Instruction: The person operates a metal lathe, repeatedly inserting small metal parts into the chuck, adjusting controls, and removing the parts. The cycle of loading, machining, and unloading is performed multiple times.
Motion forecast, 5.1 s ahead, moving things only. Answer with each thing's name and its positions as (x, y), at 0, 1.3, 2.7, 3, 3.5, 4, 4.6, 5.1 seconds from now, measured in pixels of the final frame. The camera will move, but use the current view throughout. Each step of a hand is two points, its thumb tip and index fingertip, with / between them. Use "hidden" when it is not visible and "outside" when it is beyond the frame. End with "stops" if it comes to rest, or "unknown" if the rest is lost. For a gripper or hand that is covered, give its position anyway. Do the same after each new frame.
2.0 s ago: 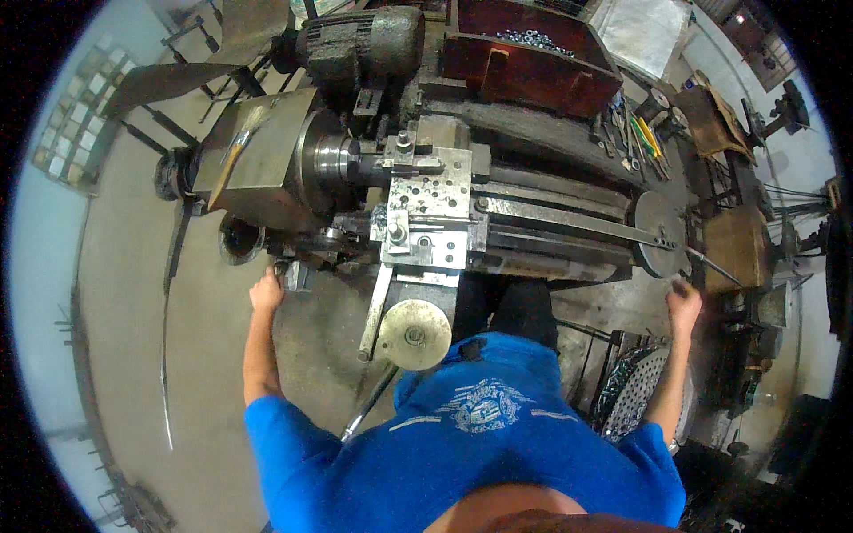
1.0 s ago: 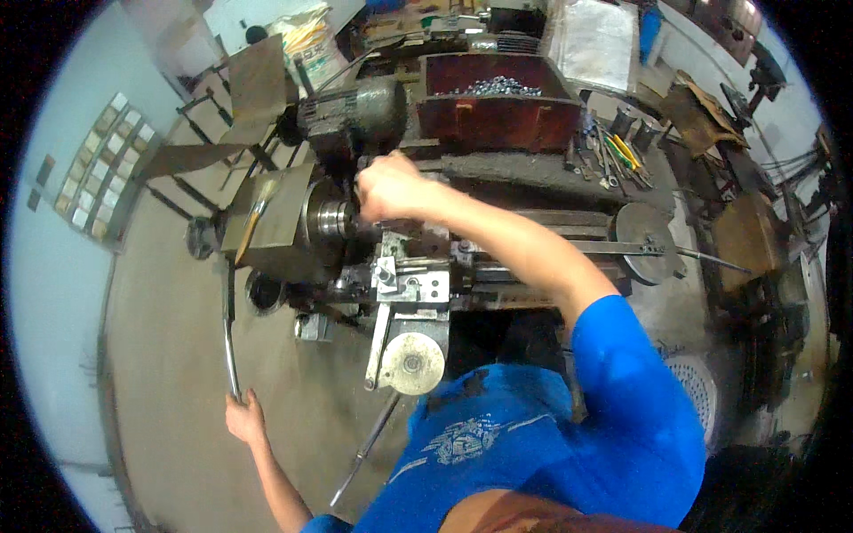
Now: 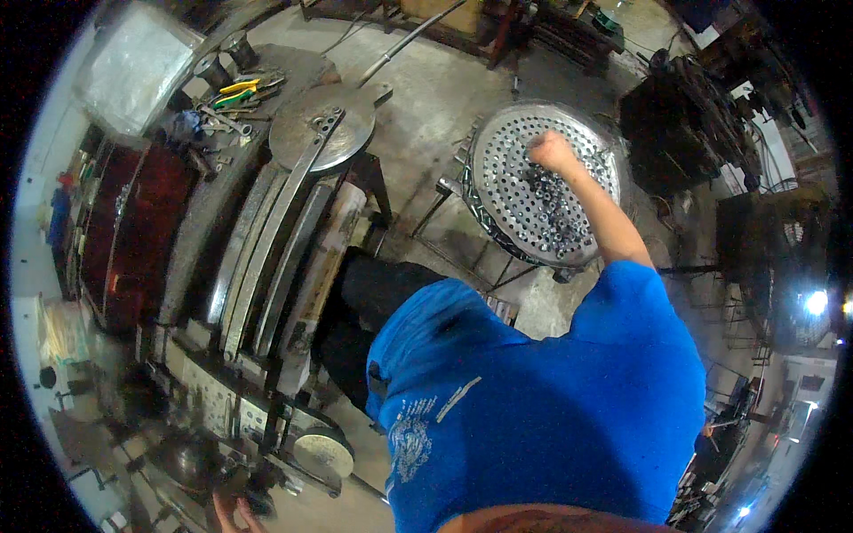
small shiny metal part: (534, 155) (231, 426) (193, 430) (193, 432) hidden hidden hidden hidden
left hand: (240, 500)/(217, 492) (224, 433)/(254, 411) outside outside outside outside outside (222, 470)/(196, 447)
right hand: (533, 154)/(535, 146) (277, 419)/(238, 435) (202, 424)/(197, 423) (203, 426)/(196, 426) (167, 377)/(152, 385) (490, 108)/(484, 96) (526, 145)/(533, 139) (280, 281)/(236, 284)

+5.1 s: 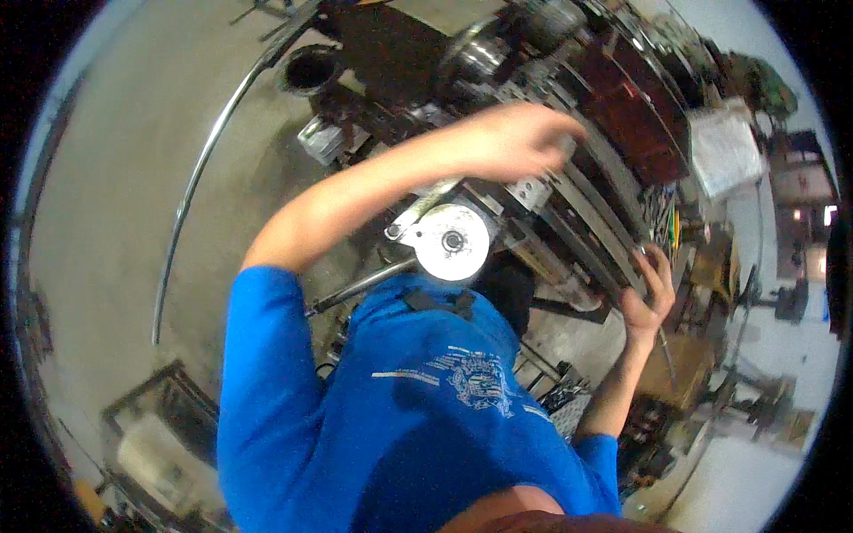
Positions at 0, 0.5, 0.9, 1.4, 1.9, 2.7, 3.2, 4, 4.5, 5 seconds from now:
long curved steel chuck lever: (199, 167) (199, 167) (199, 167) (199, 167) (199, 167) (228, 118) (230, 114) (198, 74) (219, 72) (219, 72)
steel feed lever with dark disc: (665, 349) (665, 349) (665, 349) (665, 349) (665, 349) (665, 349) (665, 349) (665, 349) (674, 355) (654, 366)
steel lathe carriage with tool holders: (529, 184) (529, 184) (529, 184) (529, 184) (529, 184) (529, 184) (529, 184) (529, 184) (497, 155) (447, 144)
small lathe switch handle: (309, 133) (309, 133) (309, 133) (309, 133) (309, 133) (309, 133) (309, 133) (309, 133) (307, 125) (335, 123)
small shiny metal part: (640, 251) (561, 128) (563, 114) (551, 100) (526, 77) (494, 83) stops
left hand: (565, 162)/(578, 140) (566, 124)/(576, 109) (554, 101)/(569, 92) (544, 92)/(566, 81) (380, 46)/(386, 34) (218, 161)/(204, 147) (218, 164)/(203, 148) (165, 113)/(166, 101) (296, 134)/(300, 124) (291, 223)/(291, 205)
right hand: (631, 292)/(641, 258) (571, 185)/(565, 136) (565, 176)/(556, 127) (561, 159)/(549, 117) (534, 116)/(529, 93) (508, 107)/(496, 93) (510, 102)/(496, 90) (524, 102)/(513, 85) (653, 297)/(656, 279) (650, 358)/(660, 345)

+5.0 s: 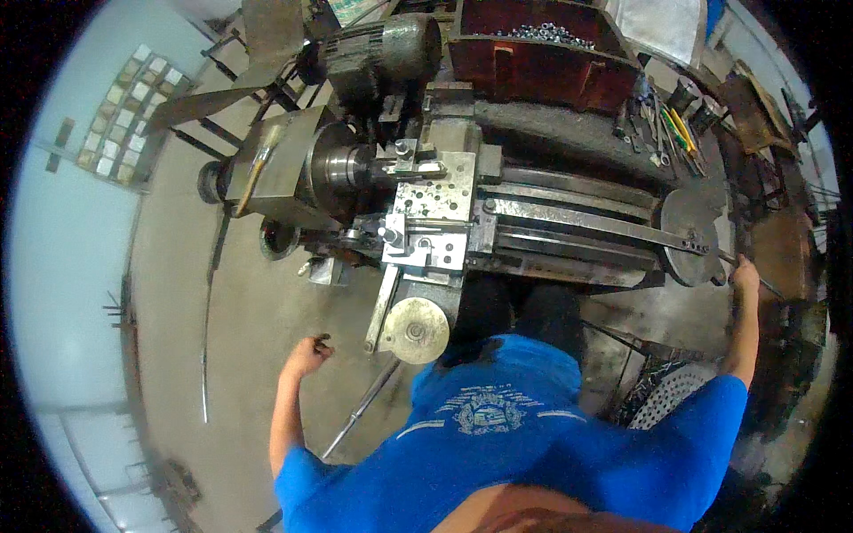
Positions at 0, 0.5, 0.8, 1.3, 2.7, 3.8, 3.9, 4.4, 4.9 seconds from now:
long curved steel chuck lever: (209, 293) (209, 293) (209, 293) (209, 293) (209, 293) (235, 302) (236, 269) (241, 230) (235, 260)
steel feed lever with dark disc: (749, 274) (720, 326) (710, 330) (733, 310) (752, 304) stops
steel lathe carriage with tool holders: (435, 200) (423, 199) (422, 196) (409, 208) (454, 196) (438, 200) stops
small shiny metal part: (373, 167) (373, 167) (373, 167) (373, 167) (373, 167) (494, 37) hidden hidden hidden
left hand: (332, 353)/(328, 339) (392, 386)/(390, 377) (394, 385)/(396, 377) (386, 386)/(389, 380) (321, 274)/(310, 271) (247, 321)/(241, 321) (248, 292)/(245, 292) (261, 283)/(260, 289) (247, 288)/(245, 297)
right hand: (735, 276)/(739, 254) (713, 319)/(726, 304) (702, 329)/(717, 315) (725, 301)/(735, 286) (689, 259)/(693, 236) (506, 67)/(496, 48) (550, 54)/(534, 19) (707, 391)/(715, 387) (675, 411)/(681, 408)

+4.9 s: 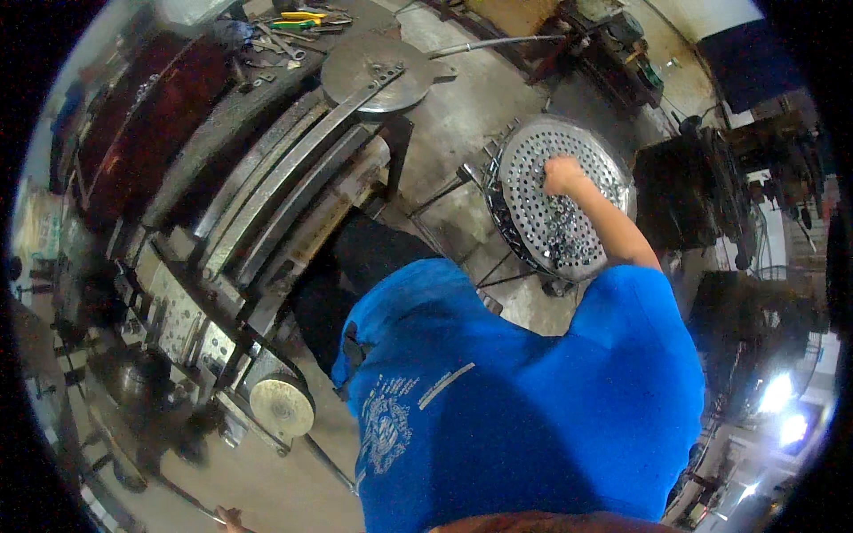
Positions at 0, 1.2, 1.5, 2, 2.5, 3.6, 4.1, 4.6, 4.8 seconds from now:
long curved steel chuck lever: (191, 498) outside outside outside (246, 528) (212, 529) outside stops
steel feed lever with dark disc: (496, 41) (496, 41) (496, 41) (496, 41) (496, 41) (501, 52) (476, 46) (497, 46) (499, 50)
steel lathe carriage with tool holders: (184, 320) (184, 320) (184, 320) (184, 320) (184, 320) (226, 263) (229, 277) (227, 297) (217, 301)
small shiny metal part: (548, 188) (183, 374) (170, 378) (143, 348) stops
left hand: (219, 501)/(228, 506) (173, 384)/(161, 342) (163, 390)/(150, 356) outside (267, 526)/(259, 530) outside (240, 429)/(234, 430) (277, 466)/(266, 467) (308, 470)/(295, 466)
right hand: (551, 183)/(554, 175) (241, 365)/(197, 380) (213, 370)/(181, 381) (158, 344)/(153, 336) (159, 345)/(154, 341) (401, 78)/(385, 67) (437, 99)/(421, 85) (481, 55)/(470, 34) (485, 56)/(478, 41)

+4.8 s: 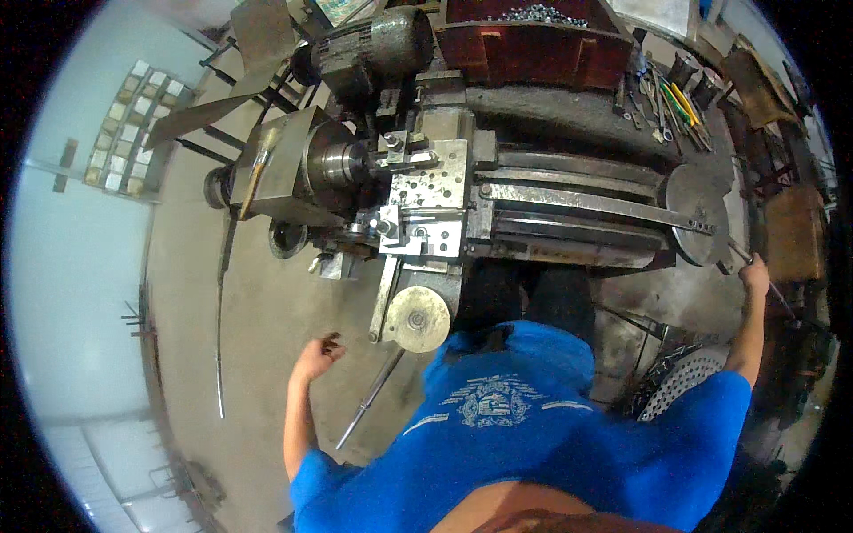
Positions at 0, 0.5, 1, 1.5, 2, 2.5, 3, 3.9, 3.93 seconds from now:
long curved steel chuck lever: (219, 293) (219, 293) (219, 293) (219, 293) (219, 293) (219, 293) (219, 293) (245, 306) (243, 298)
steel feed lever with dark disc: (760, 277) (729, 318) (725, 321) (759, 263) (766, 271) stops
small lathe switch handle: (316, 264) (316, 264) (316, 264) (316, 264) (323, 265) (335, 261) (328, 266) stops
small shiny metal part: (368, 163) (368, 163) (368, 163) (368, 163) (368, 163) (368, 163) (368, 163) (452, 19) outside
left hand: (344, 351)/(338, 337) (404, 376)/(404, 366) (397, 376)/(402, 370) (390, 371)/(397, 368) (330, 266)/(318, 271) (344, 257)/(337, 265) (301, 274)/(291, 267) (254, 335)/(249, 340) (247, 328)/(244, 331)
right hand: (750, 270)/(755, 253) (722, 321)/(736, 306) (716, 316)/(734, 305) (751, 257)/(766, 243) (694, 304)/(702, 288) (698, 264)/(701, 248) (448, 157)/(426, 131) (465, 62)/(451, 36) (485, 45)/(466, 13)

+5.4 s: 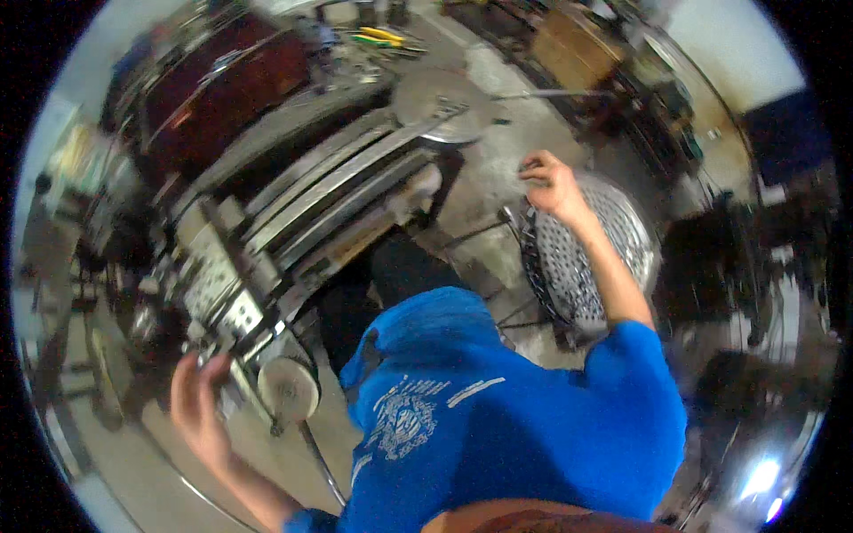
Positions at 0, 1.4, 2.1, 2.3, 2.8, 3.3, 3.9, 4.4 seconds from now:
long curved steel chuck lever: (187, 482) (187, 482) (187, 482) (205, 496) (205, 491) (183, 502) (175, 491) (175, 491)
steel lathe carriage with tool holders: (216, 282) (216, 282) (216, 282) (216, 282) (216, 282) (216, 282) (250, 255) (248, 267)
small shiny metal part: (525, 175) (229, 278) (175, 274) (177, 276) (186, 268) (174, 276) (174, 290) (174, 290)
left hand: (206, 374)/(194, 350) (205, 312)/(225, 301) (184, 501)/(181, 497) (226, 508)/(230, 510) (231, 506)/(230, 513) (192, 507)/(183, 507) (222, 410)/(216, 414) (287, 451)/(282, 435)
right hand: (534, 198)/(524, 179) (252, 323)/(219, 321) (186, 286)/(177, 287) (186, 284)/(175, 288) (186, 286)/(180, 284) (178, 282)/(167, 280) (465, 100)/(453, 88) (545, 107)/(539, 91)

